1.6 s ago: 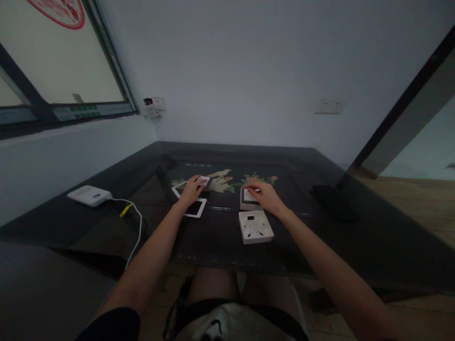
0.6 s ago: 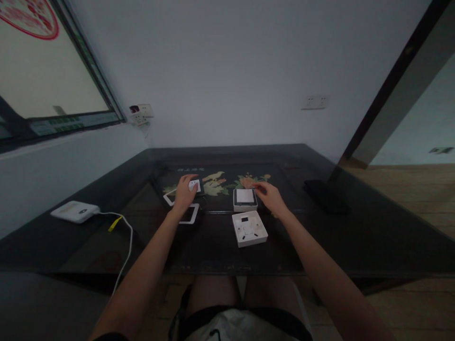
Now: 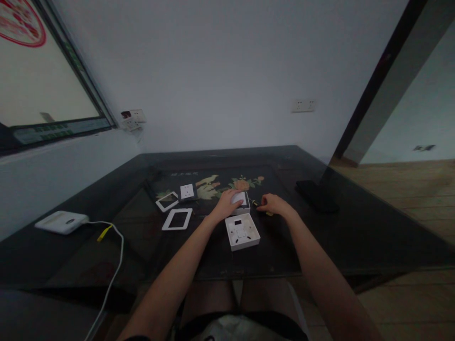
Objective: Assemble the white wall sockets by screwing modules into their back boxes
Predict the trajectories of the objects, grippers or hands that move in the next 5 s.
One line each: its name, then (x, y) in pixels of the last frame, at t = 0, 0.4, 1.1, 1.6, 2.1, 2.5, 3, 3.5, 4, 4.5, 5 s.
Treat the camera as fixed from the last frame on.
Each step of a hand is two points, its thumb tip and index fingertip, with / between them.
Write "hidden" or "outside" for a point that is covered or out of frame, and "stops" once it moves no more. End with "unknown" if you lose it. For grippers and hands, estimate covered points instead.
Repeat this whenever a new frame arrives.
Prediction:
empty white back box: (242, 231) (242, 231) (244, 231) (225, 247) (159, 196) (161, 203) stops
yellow and black screwdriver: (260, 207) (259, 193) (261, 191) (259, 194) (257, 196) (257, 196) (257, 196) (256, 197) (263, 185) (270, 183) (265, 184)
left hand: (241, 201)/(242, 192) (239, 201)/(241, 192) (247, 242)/(246, 219) (224, 268)/(226, 236) (161, 201)/(155, 192) (164, 204)/(155, 198) (161, 203)/(154, 197) (165, 205)/(162, 202) (181, 195)/(183, 188) (241, 206)/(242, 193) (241, 205)/(240, 193)
right hand: (257, 210)/(262, 207) (259, 193)/(262, 192) (258, 190)/(262, 189) (257, 194)/(260, 192) (257, 197)/(259, 195) (257, 197)/(259, 195) (257, 199)/(258, 196) (259, 201)/(256, 197) (260, 186)/(263, 183) (274, 175)/(276, 174) (268, 177)/(270, 176)

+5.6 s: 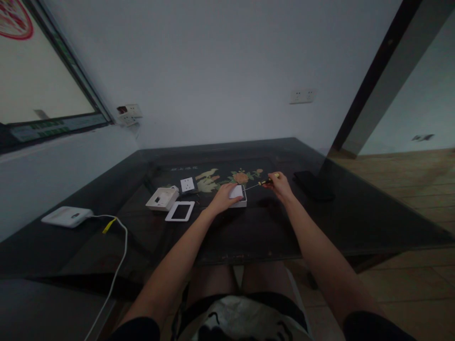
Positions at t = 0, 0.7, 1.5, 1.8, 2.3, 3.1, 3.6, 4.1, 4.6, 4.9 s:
yellow and black screwdriver: (267, 181) (265, 185) (263, 184) (262, 186) (258, 192) (257, 187) (260, 182) (258, 188) (261, 175) (264, 176)
white switch rocker cover: (239, 190) (239, 191) (239, 191) (239, 192) (238, 184) (243, 188) (205, 186) stops
left hand: (242, 198)/(239, 185) (241, 197)/(239, 186) (242, 196)/(238, 186) (241, 200)/(239, 187) (242, 202)/(241, 192) (237, 188)/(237, 188) (205, 188)/(205, 187) (225, 189)/(228, 184) (235, 204)/(238, 188) (239, 201)/(237, 186)
right hand: (268, 173)/(272, 175) (263, 180)/(265, 185) (265, 187)/(257, 185) (258, 189)/(256, 187) (253, 194)/(254, 197) (251, 190)/(252, 190) (253, 183)/(254, 187) (257, 192)/(250, 182) (260, 176)/(259, 172) (263, 168)/(267, 168)

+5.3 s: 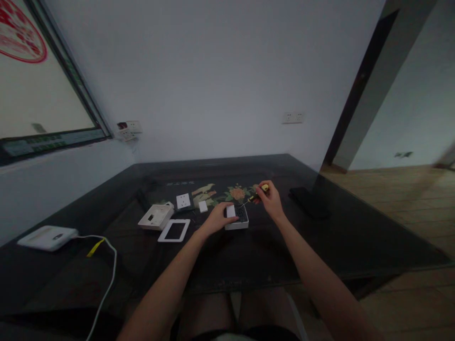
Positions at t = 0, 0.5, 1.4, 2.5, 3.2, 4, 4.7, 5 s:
white switch rocker cover: (230, 211) (231, 212) (231, 211) (191, 210) (185, 218) stops
left hand: (236, 218)/(234, 205) (236, 220)/(234, 204) (236, 218)/(234, 205) (196, 213)/(192, 203) (215, 209)/(217, 201) (230, 210)/(233, 206) stops
right hand: (256, 187)/(261, 187) (256, 192)/(262, 194) (258, 189)/(262, 193) (256, 190)/(260, 192) (258, 189)/(263, 184) (265, 185)/(269, 180) (258, 189)/(263, 179) (255, 191)/(255, 179)

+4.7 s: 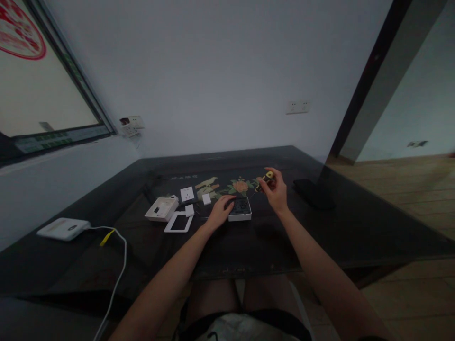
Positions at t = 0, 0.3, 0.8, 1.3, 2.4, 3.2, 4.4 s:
yellow and black screwdriver: (262, 183) (258, 184) (245, 178) (249, 178) (245, 179) (248, 178) (242, 178)
right hand: (261, 181)/(265, 171) (257, 182)/(258, 171) (237, 171)/(239, 169) (246, 169)/(244, 166) (239, 170)/(237, 167) (243, 168)/(241, 165) (240, 172)/(233, 167)

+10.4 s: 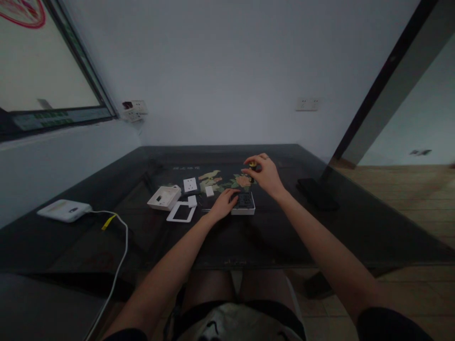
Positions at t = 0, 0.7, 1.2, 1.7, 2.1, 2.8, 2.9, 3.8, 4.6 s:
yellow and black screwdriver: (252, 173) (253, 173) (253, 174) (252, 173) (258, 172) (243, 189) (241, 189) (212, 176) (216, 176)
left hand: (238, 197)/(241, 192) (238, 197)/(241, 192) (238, 197)/(241, 192) (238, 197)/(242, 192) (237, 197)/(241, 192) (234, 185)/(238, 183) (236, 186)/(238, 183) (209, 173)/(204, 168) (215, 174)/(209, 167)
right hand: (245, 169)/(245, 164) (246, 169)/(246, 163) (248, 168)/(246, 162) (247, 170)/(245, 160) (255, 175)/(258, 159) (242, 189)/(244, 175) (239, 192)/(243, 176) (240, 217)/(235, 190) (239, 216)/(235, 190)

